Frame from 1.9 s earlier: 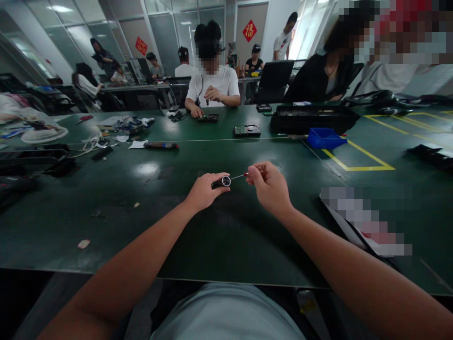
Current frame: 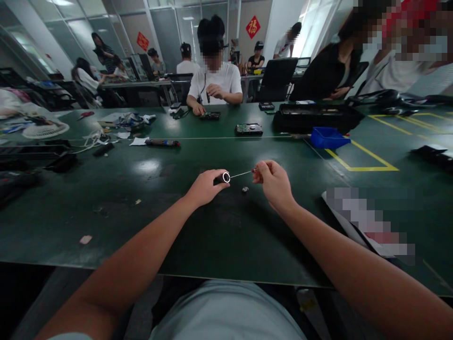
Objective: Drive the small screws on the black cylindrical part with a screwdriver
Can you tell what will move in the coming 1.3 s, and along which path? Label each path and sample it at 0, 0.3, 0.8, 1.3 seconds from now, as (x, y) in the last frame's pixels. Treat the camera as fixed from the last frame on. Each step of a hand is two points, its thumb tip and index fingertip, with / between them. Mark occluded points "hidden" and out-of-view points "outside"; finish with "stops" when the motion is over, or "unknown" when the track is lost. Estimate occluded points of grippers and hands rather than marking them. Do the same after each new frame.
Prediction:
small red-handled screwdriver: (251, 172) (259, 158) stops
black cylindrical part: (222, 178) (220, 173) (243, 185) (234, 179)
left hand: (228, 185)/(229, 176) (226, 175)/(226, 166) (248, 190)/(249, 184) (244, 185)/(244, 185)
right hand: (258, 161)/(255, 167) (271, 155)/(266, 155) stops

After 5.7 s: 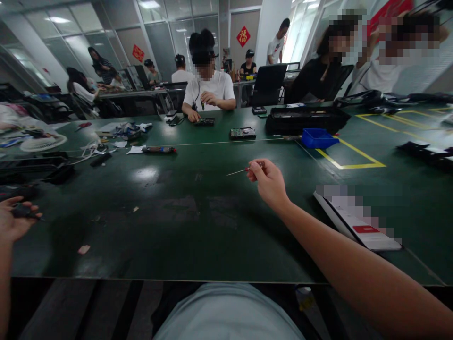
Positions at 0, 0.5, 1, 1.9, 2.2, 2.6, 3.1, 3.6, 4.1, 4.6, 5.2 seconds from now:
small red-handled screwdriver: (246, 170) (246, 170) (246, 170) (246, 169) (252, 160) (247, 172) (245, 173) (242, 176) (243, 177) (244, 173) (247, 172)
black cylindrical part: hidden (33, 208) (45, 199) (179, 175) (221, 181) (221, 187) (221, 184) stops
right hand: (252, 163)/(249, 166) (252, 163)/(249, 167) (252, 163)/(249, 167) (254, 162)/(251, 165) (260, 161)/(256, 158) (255, 163)/(252, 165) (250, 166)/(247, 167) (245, 173)/(244, 174) (250, 169)/(242, 167) (249, 165)/(246, 168) (254, 161)/(251, 167)

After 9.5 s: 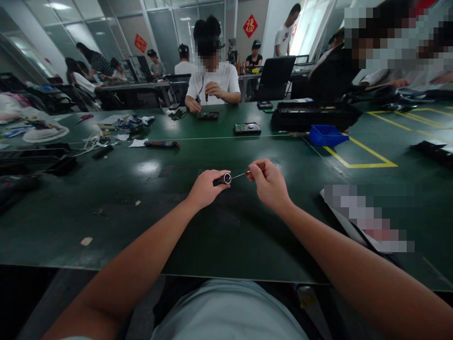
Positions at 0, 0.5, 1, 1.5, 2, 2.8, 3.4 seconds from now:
left hand: (228, 185)/(231, 172) (229, 187)/(231, 174) (229, 188)/(231, 175) (229, 189)/(231, 177) (230, 190)/(232, 178) (228, 174)/(226, 175) (234, 190)/(232, 187)

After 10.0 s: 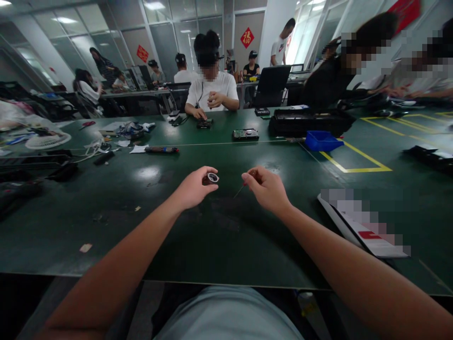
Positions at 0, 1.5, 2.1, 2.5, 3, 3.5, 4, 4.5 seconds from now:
small red-handled screwdriver: (243, 184) (245, 179) (244, 175) (248, 175) (247, 176) (243, 180) stops
black cylindrical part: (210, 178) (221, 186) (219, 183) (221, 183) (221, 184) stops
left hand: (217, 186)/(219, 174) (226, 192)/(229, 179) (225, 188)/(226, 175) (226, 189)/(230, 176) (226, 190)/(229, 177) (226, 191)/(229, 178) (226, 194)/(230, 181) (227, 194)/(228, 182)
right hand: (244, 173)/(247, 180) (248, 175)/(244, 178) (252, 167)/(246, 171) (256, 163)/(251, 171) (255, 167)/(250, 171) (246, 173)/(244, 176) stops

